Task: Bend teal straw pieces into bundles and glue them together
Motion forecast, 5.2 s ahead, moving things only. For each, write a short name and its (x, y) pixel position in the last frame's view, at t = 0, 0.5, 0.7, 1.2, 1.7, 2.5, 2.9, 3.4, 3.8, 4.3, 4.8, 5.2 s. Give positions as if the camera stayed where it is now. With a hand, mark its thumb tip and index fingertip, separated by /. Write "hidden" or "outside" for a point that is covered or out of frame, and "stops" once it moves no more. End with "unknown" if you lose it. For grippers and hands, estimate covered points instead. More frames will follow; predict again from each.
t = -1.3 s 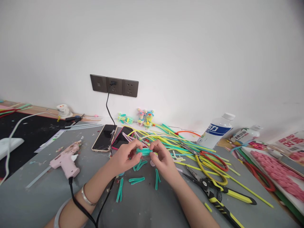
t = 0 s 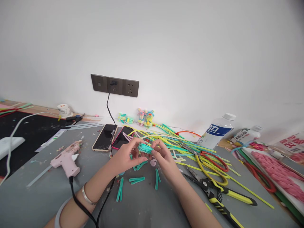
teal pipe-cleaner bundle: (145, 149) (144, 148) (143, 148) (141, 147) (143, 151) (142, 150) (140, 151) (143, 148) (143, 148) (144, 149) (145, 156) (145, 151)
left hand: (146, 157)/(145, 146) (143, 150)/(146, 145) (144, 151)/(146, 144) (144, 152)/(147, 144) (143, 153)/(148, 145) (141, 154)/(147, 140) (142, 155)/(146, 136) (143, 153)/(144, 140) (144, 153)/(145, 145) (144, 153)/(146, 144) (144, 156)/(145, 149) (144, 155)/(147, 147)
right hand: (151, 149)/(154, 150) (148, 150)/(146, 144) (146, 151)/(145, 147) (144, 155)/(144, 147) (145, 157)/(145, 140) (144, 155)/(146, 141) (145, 155)/(144, 147) (148, 153)/(148, 146) (149, 151)/(149, 144) (150, 151)/(147, 143) (151, 151)/(146, 144) (146, 154)/(146, 141)

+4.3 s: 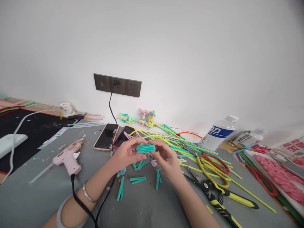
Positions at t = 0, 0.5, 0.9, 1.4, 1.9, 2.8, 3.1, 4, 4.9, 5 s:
teal pipe-cleaner bundle: (146, 149) (146, 156) (146, 151) (145, 153) (142, 149) (147, 150) (148, 157) (150, 165) (144, 147) (143, 147)
left hand: (145, 153)/(148, 144) (146, 156)/(147, 149) (145, 155)/(148, 147) (146, 158)/(146, 147) (143, 155)/(142, 145) (137, 151)/(147, 155) (145, 163)/(145, 155) (149, 171)/(153, 161) (143, 149)/(142, 142) (143, 148)/(141, 141)
right hand: (151, 151)/(149, 143) (152, 151)/(147, 144) (147, 154)/(147, 141) (153, 149)/(150, 140) (154, 150)/(154, 139) (153, 151)/(156, 138) (158, 147)/(155, 138) (155, 146)/(155, 151) (98, 173)/(90, 173) (59, 190)/(58, 174)

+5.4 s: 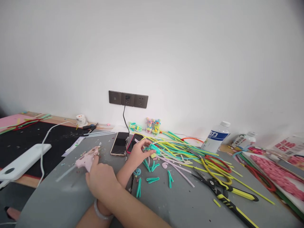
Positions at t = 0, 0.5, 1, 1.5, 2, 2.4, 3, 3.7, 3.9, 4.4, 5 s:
pink hot glue gun: (87, 160) (171, 151) (182, 165) (181, 165) (182, 166) (183, 166) (185, 165) (185, 164) (189, 165) (183, 166) (184, 165)
right hand: (88, 175)/(96, 156) (171, 162)/(161, 161) (182, 171)/(177, 182) (181, 171)/(174, 177) (182, 172)/(171, 175) (182, 172)/(173, 176) (184, 171)/(172, 174) (184, 170)/(173, 174) (186, 170)/(175, 172) (182, 174)/(172, 176) (182, 172)/(172, 177)

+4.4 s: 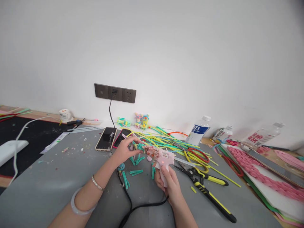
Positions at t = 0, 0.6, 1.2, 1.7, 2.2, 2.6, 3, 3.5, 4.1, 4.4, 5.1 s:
pink hot glue gun: (164, 158) (165, 157) (166, 157) (166, 159) (164, 159) (164, 159) (164, 159) (168, 158) (166, 157) (166, 157) (168, 149)
left hand: (141, 150)/(141, 144) (140, 146)/(139, 142) (139, 145)/(137, 141) (141, 147)/(139, 143) (142, 151)/(140, 144) (141, 148)/(139, 143) (141, 149)/(140, 144) (138, 145)/(137, 140) stops
right hand: (162, 165)/(154, 168) (162, 164)/(154, 169) (163, 162)/(156, 168) (163, 166)/(161, 177) (162, 165)/(153, 168) (162, 165)/(153, 168) (162, 165)/(153, 167) (166, 164)/(156, 163) (163, 164)/(155, 165) (164, 163)/(155, 166) (169, 155)/(159, 154)

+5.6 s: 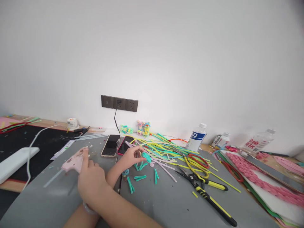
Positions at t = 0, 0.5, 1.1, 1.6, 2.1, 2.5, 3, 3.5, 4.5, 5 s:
teal pipe-cleaner bundle: (146, 157) (146, 155) (146, 154) (145, 152) (145, 153) (143, 149) (144, 150) stops
pink hot glue gun: (76, 163) (80, 168) stops
folded teal pipe-cleaner piece: (130, 185) (132, 186) (134, 187) (153, 146) (148, 151) (148, 152) (148, 151) hidden hidden hidden
left hand: (147, 159)/(145, 154) (147, 157)/(144, 152) (146, 156)/(144, 151) (145, 154)/(143, 149) (145, 153)/(144, 149) (143, 151)/(141, 146) (143, 152)/(143, 146) (144, 152)/(143, 148) stops
right hand: (82, 176)/(87, 150) (110, 176)/(108, 176) (144, 189)/(138, 191) (154, 146)/(156, 150) (150, 151)/(152, 154) (151, 151)/(152, 154) (151, 149)/(151, 153) (149, 150)/(150, 154) (148, 153)/(149, 156) (148, 153)/(148, 156)

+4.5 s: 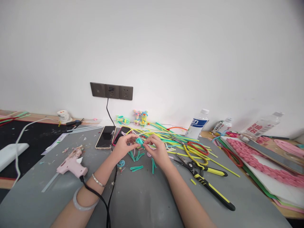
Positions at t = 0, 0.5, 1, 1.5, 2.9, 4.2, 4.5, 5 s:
left hand: (141, 145)/(140, 139) (141, 145)/(140, 140) (141, 145)/(140, 139) (138, 140)/(138, 135) (139, 140)/(137, 135) (138, 141)/(139, 137) (138, 139)/(138, 135) (139, 138)/(136, 137)
right hand: (144, 143)/(145, 146) (144, 144)/(144, 147) (144, 143)/(144, 146) (144, 143)/(149, 133) (145, 141)/(143, 138) (144, 142)/(144, 139) (146, 139)/(144, 138) (144, 142)/(143, 135)

